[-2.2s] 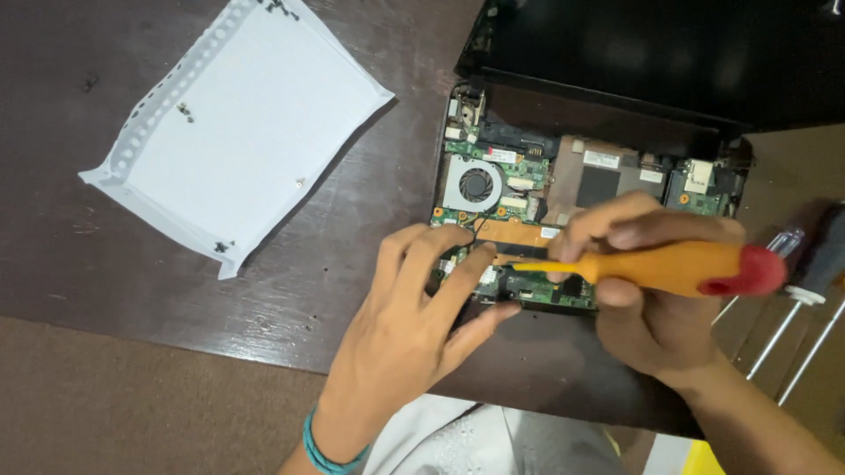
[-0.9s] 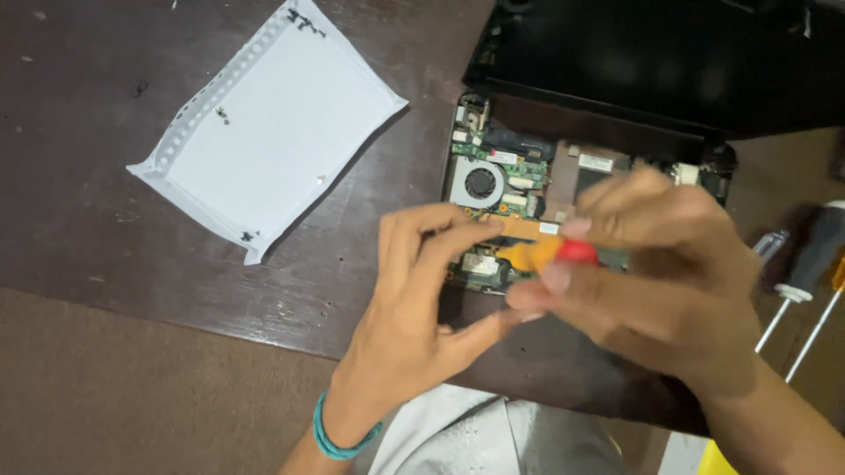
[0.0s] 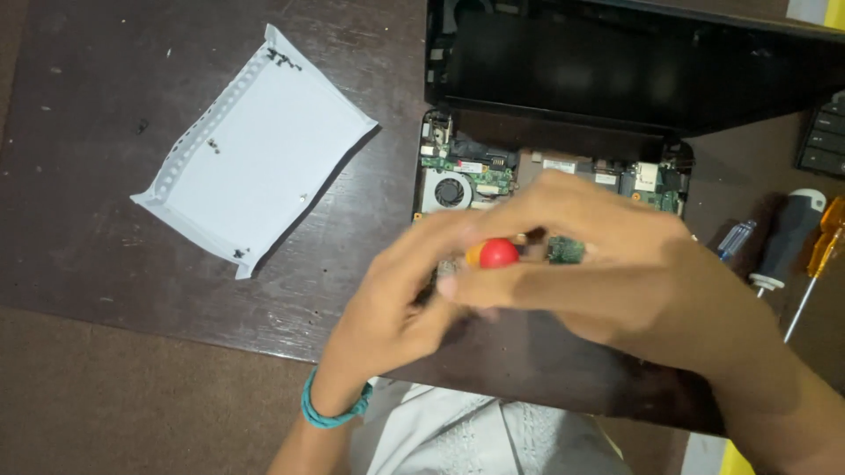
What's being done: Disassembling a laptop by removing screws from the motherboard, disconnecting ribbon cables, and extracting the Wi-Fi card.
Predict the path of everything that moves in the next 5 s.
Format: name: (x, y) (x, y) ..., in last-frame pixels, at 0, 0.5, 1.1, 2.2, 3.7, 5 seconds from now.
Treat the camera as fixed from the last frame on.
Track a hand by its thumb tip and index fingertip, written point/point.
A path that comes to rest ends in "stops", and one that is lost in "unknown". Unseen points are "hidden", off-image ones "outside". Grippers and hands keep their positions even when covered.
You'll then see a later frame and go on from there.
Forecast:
orange screwdriver with red cap: (491, 253) (477, 285) (468, 286) (518, 254) (498, 228) (492, 235)
left hand: (465, 277)/(486, 236) (483, 307)/(483, 248) (418, 242)/(437, 213) (445, 245)/(444, 251) (444, 243)/(447, 233) (430, 236)/(436, 238)
right hand: (538, 263)/(450, 289) (455, 305)/(533, 296) (455, 324)/(503, 280) (493, 264)/(496, 270) (454, 254)/(467, 246) (463, 254)/(472, 248)

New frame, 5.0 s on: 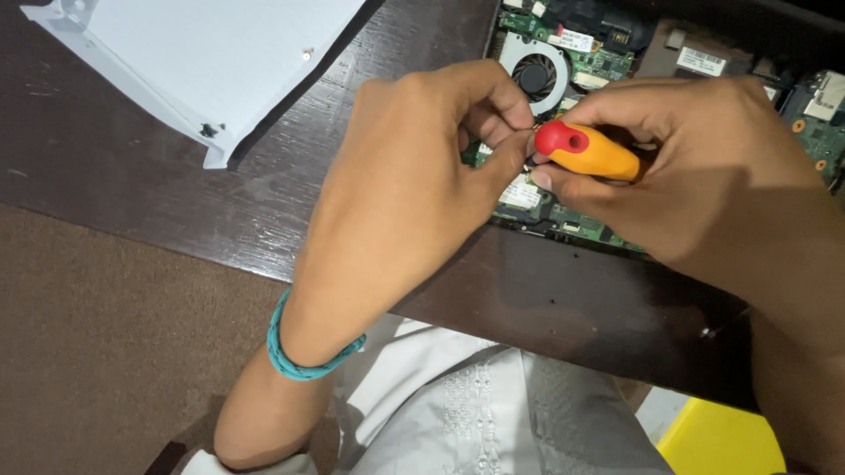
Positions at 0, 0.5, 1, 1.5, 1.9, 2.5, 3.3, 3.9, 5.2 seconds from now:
orange screwdriver with red cap: (594, 153) (585, 142) (588, 137) (581, 136) (579, 118) (578, 118) (576, 111) (600, 108) (567, 105)
left hand: (514, 140)/(525, 145) (508, 140)/(524, 141) (509, 138)/(521, 136) (501, 141)/(525, 138) (516, 142)/(529, 139) (516, 144)/(528, 142) (528, 151)/(538, 153) (507, 157)/(519, 138) (505, 160)/(521, 146)
right hand: (542, 176)/(555, 168) (543, 167)/(571, 176) (545, 170)/(559, 174) (545, 165)/(571, 179) (543, 169)/(549, 167) (541, 171)/(538, 166) (555, 166)/(574, 178) (562, 162)/(560, 162) (543, 152)/(586, 173)

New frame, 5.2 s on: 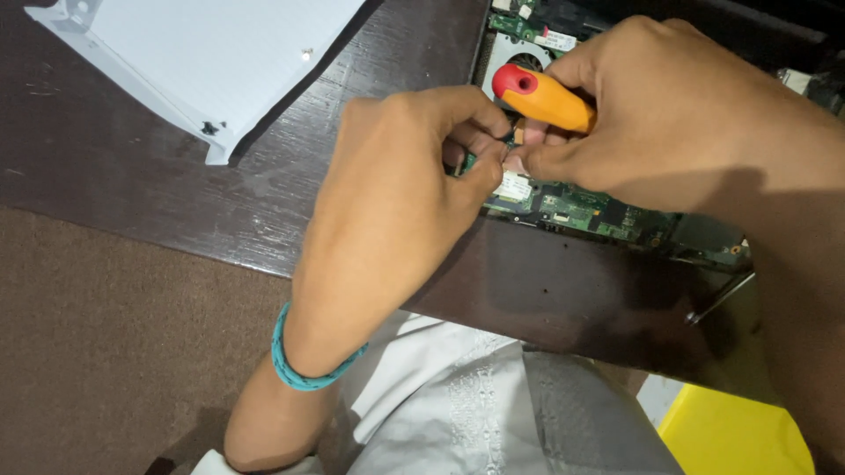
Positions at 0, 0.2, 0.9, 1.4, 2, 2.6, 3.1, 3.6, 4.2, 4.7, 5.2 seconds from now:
orange screwdriver with red cap: (551, 102) (550, 101) (546, 84) (529, 316) (531, 287) stops
left hand: (495, 152)/(509, 140) (491, 149)/(506, 137) (494, 145)/(515, 127) (497, 356)/(495, 268) (466, 298)/(452, 252) (437, 221)/(442, 196) (441, 207)/(449, 197) (443, 199)/(440, 183) (448, 199)/(460, 176) (448, 198)/(455, 173) (450, 224)/(456, 187)
right hand: (530, 147)/(569, 165) (527, 153)/(560, 166) (530, 145)/(556, 152) (529, 333)/(536, 279) (486, 217)/(479, 198) (487, 200)/(477, 188) (480, 204)/(468, 178) (481, 188)/(489, 175) (500, 198)/(503, 176) (482, 193)/(484, 169) (490, 193)/(479, 176)

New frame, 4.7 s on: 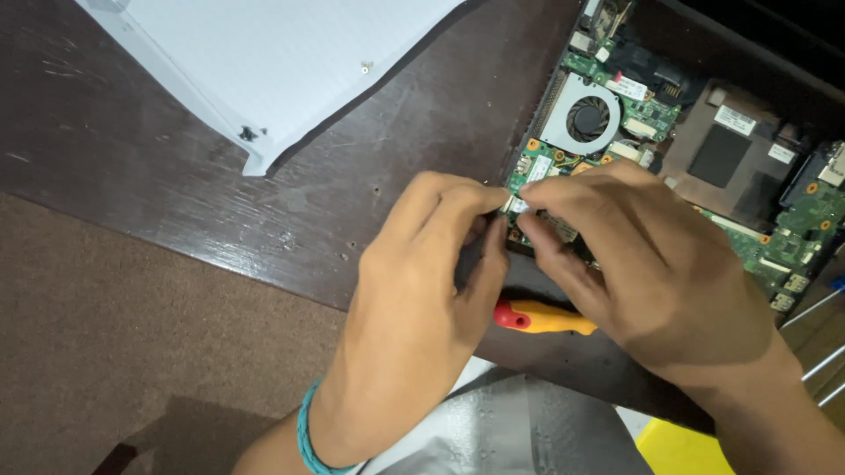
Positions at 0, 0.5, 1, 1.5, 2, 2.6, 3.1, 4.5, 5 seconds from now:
left hand: (498, 229)/(509, 204) (495, 255)/(504, 216) (488, 270)/(500, 220) (483, 262)/(505, 202) (472, 255)/(500, 199) (490, 249)/(505, 211) (510, 216)/(503, 221) (499, 226)/(499, 217) (494, 216)/(491, 242)
right hand: (526, 223)/(534, 201) (534, 224)/(526, 207) (527, 227)/(519, 197) (523, 219)/(534, 194) (529, 224)/(542, 189) (565, 227)/(535, 206) (567, 232)/(534, 210) (568, 230)/(536, 215) (582, 218)/(531, 214)

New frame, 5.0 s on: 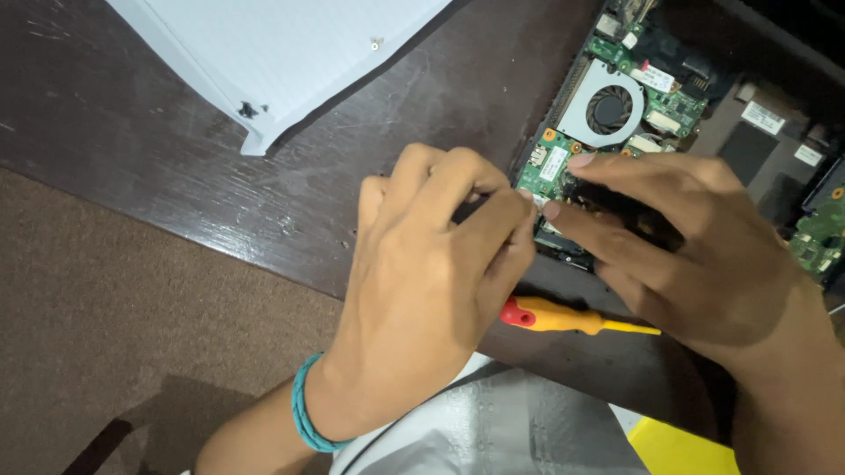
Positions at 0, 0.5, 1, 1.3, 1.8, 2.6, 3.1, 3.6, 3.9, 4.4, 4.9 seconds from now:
left hand: (519, 213)/(513, 240) (508, 221)/(520, 212) (507, 200)/(512, 213) (520, 208)/(522, 207) (519, 217)/(527, 206) (507, 207)/(523, 203) (520, 210)/(523, 237) (523, 218)/(521, 240) (518, 214)/(518, 238) (512, 214)/(521, 230) (514, 207)/(518, 224)
right hand: (604, 218)/(553, 212) (614, 206)/(552, 202) (604, 218)/(553, 210) (599, 222)/(550, 209) (587, 205)/(546, 202) (584, 207)/(551, 199) (582, 187)/(552, 201) (579, 210)/(555, 209) (598, 199)/(557, 207) (576, 298)/(563, 248) (506, 388)/(501, 308)

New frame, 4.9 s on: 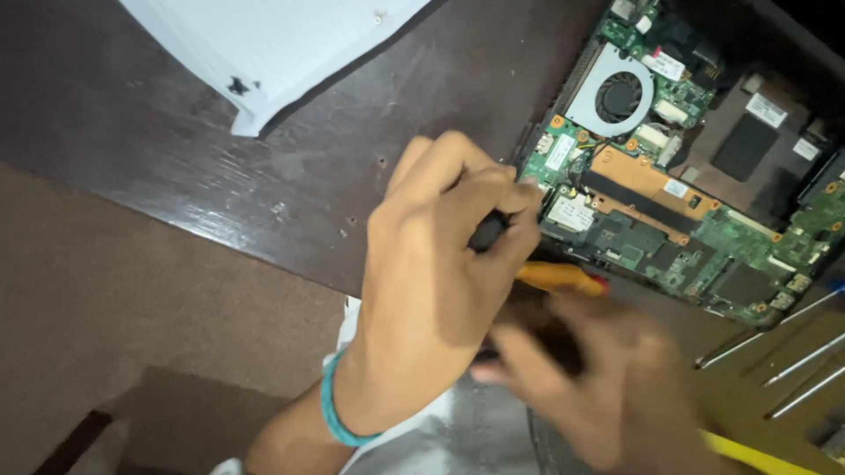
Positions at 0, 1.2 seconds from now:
left hand: (517, 209)/(523, 226) (513, 232)/(515, 250)
right hand: (503, 389)/(497, 309) (761, 268)/(750, 272)

